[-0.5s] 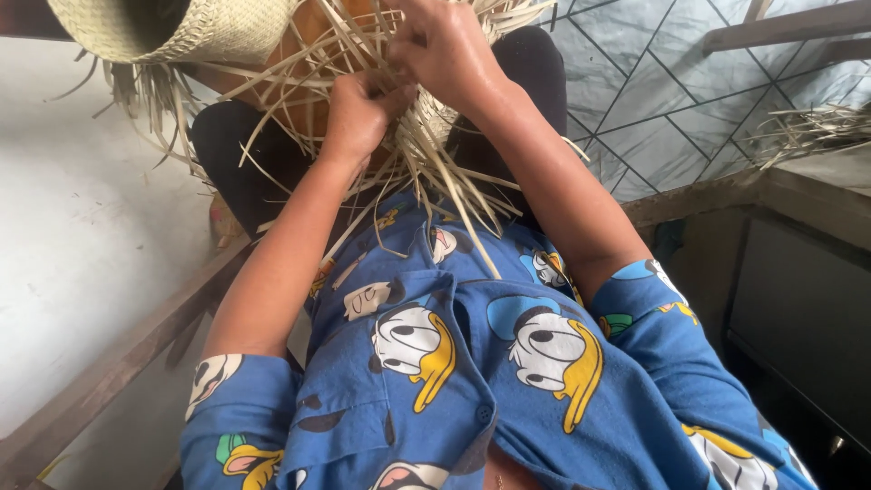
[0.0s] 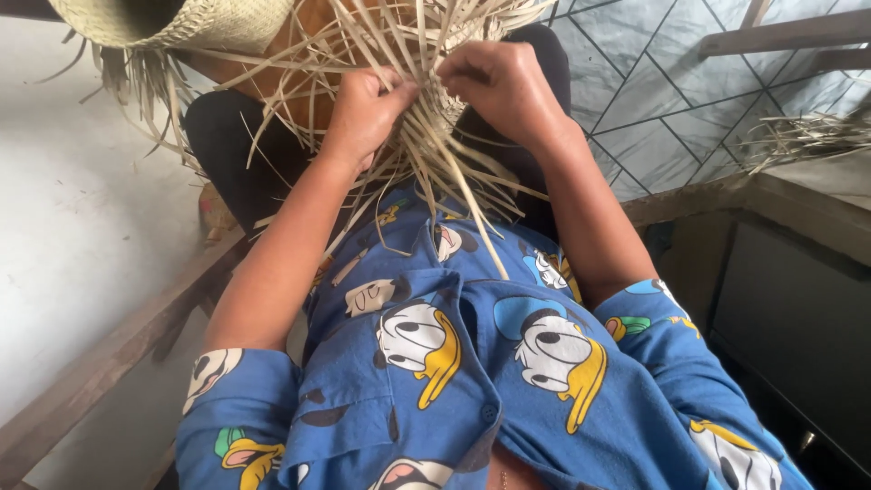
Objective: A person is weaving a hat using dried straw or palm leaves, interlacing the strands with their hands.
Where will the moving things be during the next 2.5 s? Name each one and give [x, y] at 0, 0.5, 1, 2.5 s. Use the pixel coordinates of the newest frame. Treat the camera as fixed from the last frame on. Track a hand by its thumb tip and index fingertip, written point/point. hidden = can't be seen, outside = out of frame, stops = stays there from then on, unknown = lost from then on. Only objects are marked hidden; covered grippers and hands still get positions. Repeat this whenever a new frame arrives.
left hand: [417, 86]/[413, 98] [408, 106]/[407, 125] [413, 112]/[399, 138] [411, 98]/[418, 106]
right hand: [452, 84]/[442, 75] [449, 108]/[446, 68] [408, 86]/[403, 91] [405, 107]/[411, 100]

